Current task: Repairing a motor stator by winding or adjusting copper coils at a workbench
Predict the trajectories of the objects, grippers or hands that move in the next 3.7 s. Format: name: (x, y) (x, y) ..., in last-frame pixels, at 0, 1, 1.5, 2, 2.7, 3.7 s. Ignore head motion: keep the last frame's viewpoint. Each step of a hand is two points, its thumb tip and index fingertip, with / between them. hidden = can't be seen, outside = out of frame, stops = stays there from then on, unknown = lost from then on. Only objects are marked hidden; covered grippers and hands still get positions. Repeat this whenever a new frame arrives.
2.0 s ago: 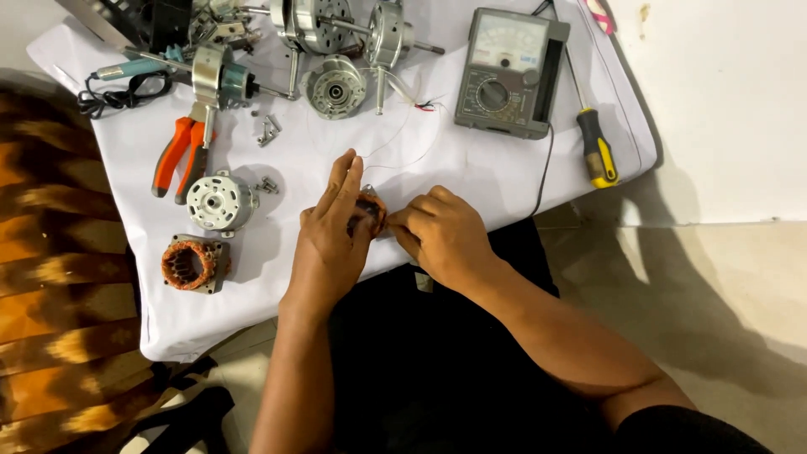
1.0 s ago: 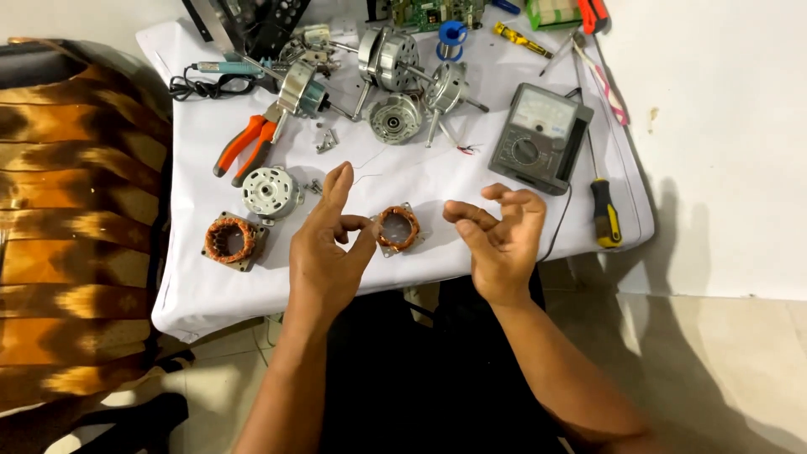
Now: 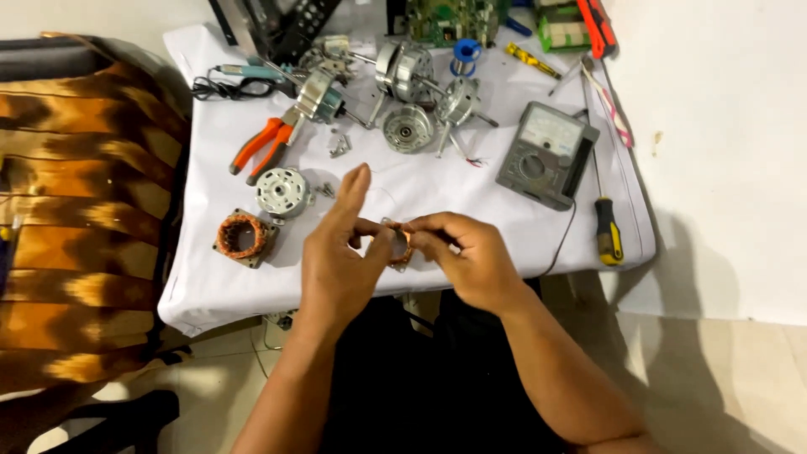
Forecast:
thin white lacing thread with needle: (383, 202) (337, 196) (342, 205) hidden hidden (343, 209)
left hand: (384, 234)/(363, 168) (263, 135)/(231, 102) (242, 170)/(206, 141) (236, 182)/(201, 159) (391, 220)/(396, 211) (311, 195)/(313, 191)
right hand: (414, 236)/(406, 225) (412, 256)/(410, 254) (426, 241)/(417, 233) (430, 242)/(428, 221) (426, 238)/(414, 227) (434, 282)/(441, 271)

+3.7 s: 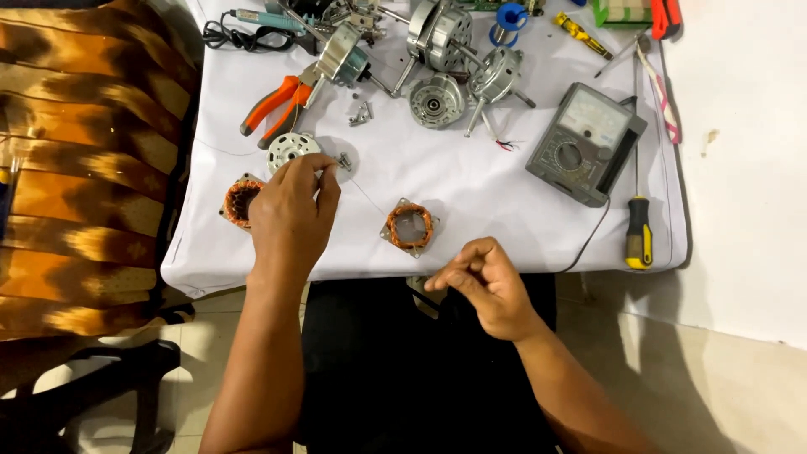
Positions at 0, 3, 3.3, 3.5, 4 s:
small copper-wound stator: (410, 227) (399, 212) (412, 216) (404, 225) (402, 225)
thin white lacing thread with needle: (359, 189) hidden hidden hidden (393, 250)
left hand: (326, 171)/(328, 166) (391, 250)/(403, 229) (393, 245)/(406, 234) (383, 248)/(397, 236) (389, 246)/(381, 240)

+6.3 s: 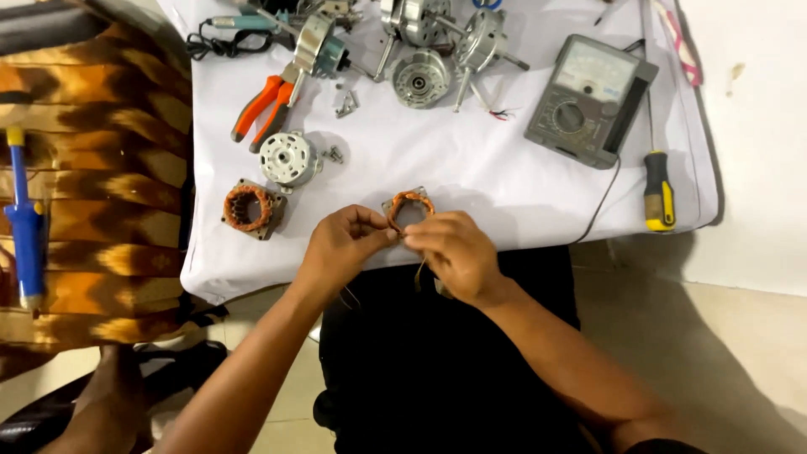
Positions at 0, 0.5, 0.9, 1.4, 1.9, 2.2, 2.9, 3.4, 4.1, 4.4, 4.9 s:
small copper-wound stator: (410, 213) (403, 216) (406, 217) (412, 218) (412, 219) (410, 218) (408, 208) (413, 183) (412, 186) (406, 188) (395, 191)
thin white lacing thread with needle: (398, 235) (385, 217) (391, 227) (397, 239) (403, 237) (412, 236) (415, 211) (409, 178) (411, 183) (395, 185) (390, 191)
left hand: (396, 238)/(389, 227) (387, 240)/(399, 239) (398, 235)/(396, 243) (397, 230)/(394, 219) (396, 231)/(390, 223) (400, 248)/(392, 233) (386, 223)/(391, 228) (397, 193)/(391, 199) (392, 191)/(387, 201) (389, 193)/(383, 191) (374, 205)/(371, 192)
right hand: (409, 243)/(404, 242) (374, 213)/(375, 191) (366, 194)/(362, 160) (407, 264)/(411, 261) (418, 250)/(423, 249) (427, 228)/(433, 232) (434, 196)/(437, 175) (425, 157)/(424, 148) (440, 164)/(440, 167) (410, 177)/(412, 177) (410, 189)/(408, 188)

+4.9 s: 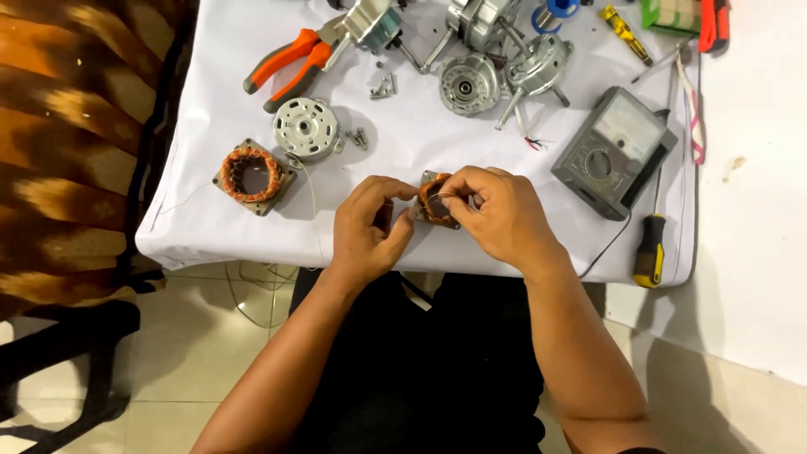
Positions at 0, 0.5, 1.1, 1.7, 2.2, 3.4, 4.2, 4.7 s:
left hand: (412, 209)/(414, 195) (406, 212)/(407, 205) (422, 222)/(424, 212) (417, 226)/(414, 218) (417, 211)/(419, 212) (407, 216)/(414, 207) (421, 222)/(424, 216) (403, 218)/(411, 213)
right hand: (450, 200)/(450, 199) (449, 205)/(443, 199) (423, 207)/(429, 205) (447, 189)/(444, 172) (443, 191)/(440, 177) (452, 204)/(452, 200) (444, 178)/(439, 189) (415, 172)/(416, 177)

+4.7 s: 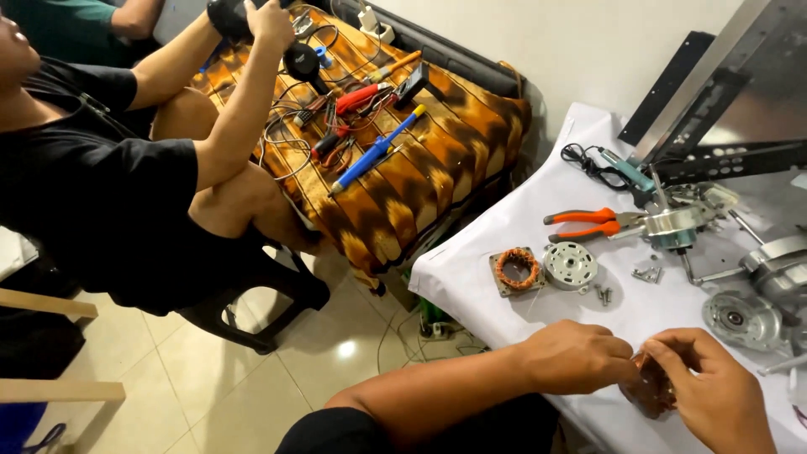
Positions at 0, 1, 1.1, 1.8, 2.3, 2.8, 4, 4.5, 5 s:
left hand: (617, 374)/(629, 375) (628, 366)/(640, 356) (627, 363)/(632, 357) (635, 374)/(621, 377) (637, 370)/(630, 376) (638, 384)/(630, 376) (607, 377)/(629, 368) (633, 373)/(623, 378) (631, 373)/(623, 382)
right hand: (654, 346)/(650, 350) (619, 419)/(656, 339) (615, 414)/(653, 342) (620, 402)/(657, 338) (633, 389)/(645, 385) (633, 385)/(641, 382) (633, 382)/(640, 382) (623, 394)/(639, 386) (633, 392)/(642, 387)

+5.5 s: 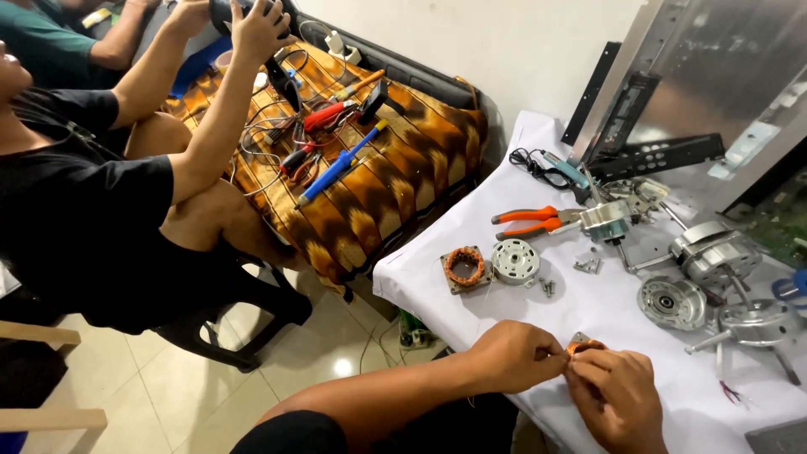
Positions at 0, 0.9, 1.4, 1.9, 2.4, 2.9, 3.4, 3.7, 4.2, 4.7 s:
small copper-wound stator: (586, 358) (584, 360) (583, 362) (581, 363) (578, 360) (593, 358) (603, 361) stops
thin white lacing thread with needle: (566, 358) (559, 357) (557, 367) (560, 373) (559, 353) (561, 358) (564, 363) (567, 373) (570, 363) (549, 357)
left hand: (562, 361)/(562, 365) (555, 352)/(532, 369) (549, 367)/(547, 366) (556, 368)/(556, 370) (556, 352)/(550, 360) (549, 364)/(550, 370) (549, 362)/(553, 356) (559, 364)/(559, 374) (561, 368)/(554, 367) (547, 351)/(538, 368)
right hand: (568, 373)/(568, 364) (567, 363)/(565, 363) (566, 365)/(564, 362) (561, 379)/(566, 375) (561, 370)/(568, 355) (564, 360)/(562, 357) (577, 359)/(570, 361) stops

